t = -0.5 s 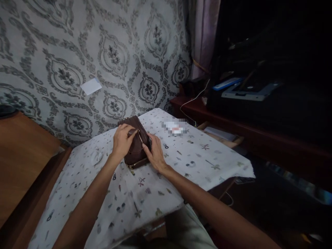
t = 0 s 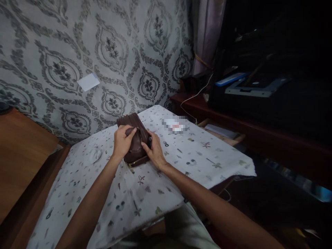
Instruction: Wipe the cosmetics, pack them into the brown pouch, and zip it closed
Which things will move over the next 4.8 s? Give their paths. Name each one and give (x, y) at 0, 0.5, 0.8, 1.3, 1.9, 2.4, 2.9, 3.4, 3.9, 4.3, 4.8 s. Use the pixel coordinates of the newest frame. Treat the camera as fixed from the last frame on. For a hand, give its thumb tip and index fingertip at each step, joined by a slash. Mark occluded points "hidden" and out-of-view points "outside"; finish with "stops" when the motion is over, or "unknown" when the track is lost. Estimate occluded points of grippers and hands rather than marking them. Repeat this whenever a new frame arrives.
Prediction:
left hand: (135, 129)/(136, 130) (137, 133)/(138, 134) (136, 139)/(136, 134) (119, 135)/(123, 134) (119, 141)/(127, 138) (121, 146)/(127, 142) (122, 145)/(126, 141) (123, 147)/(128, 143) (136, 140)/(139, 137) (136, 137)/(139, 135) (138, 140)/(141, 139)
right hand: (142, 142)/(145, 130) (143, 142)/(145, 129) (143, 142)/(145, 129) (135, 154)/(129, 147) (134, 154)/(128, 147) (137, 152)/(130, 147) (136, 154)/(128, 148) (134, 155)/(127, 149) (142, 144)/(147, 133) stops

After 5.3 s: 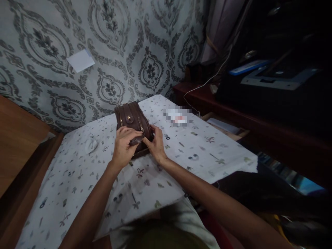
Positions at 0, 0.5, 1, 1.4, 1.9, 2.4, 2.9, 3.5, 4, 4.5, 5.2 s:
left hand: (140, 137)/(144, 137) (133, 139)/(136, 130) (120, 138)/(124, 137) (120, 138)/(124, 137) (120, 138)/(120, 133) (121, 139)/(118, 129) (120, 138)/(125, 135) (121, 142)/(127, 139) (122, 146)/(128, 143) (127, 152)/(131, 147) (141, 141)/(141, 134)
right hand: (142, 135)/(149, 125) (141, 136)/(149, 125) (131, 141)/(149, 122) (130, 140)/(149, 120) (128, 134)/(145, 117) (129, 139)/(146, 117) (130, 138)/(146, 117) (131, 138)/(146, 117) (131, 139)/(146, 117) (131, 140)/(146, 117) (138, 140)/(148, 121)

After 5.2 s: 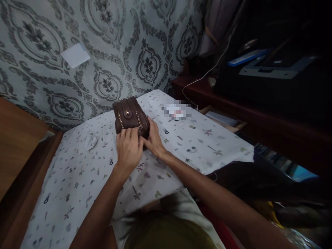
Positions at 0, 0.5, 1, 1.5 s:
right hand: (138, 134)/(147, 115) (140, 131)/(145, 115) (140, 130)/(144, 116) (145, 125)/(144, 117)

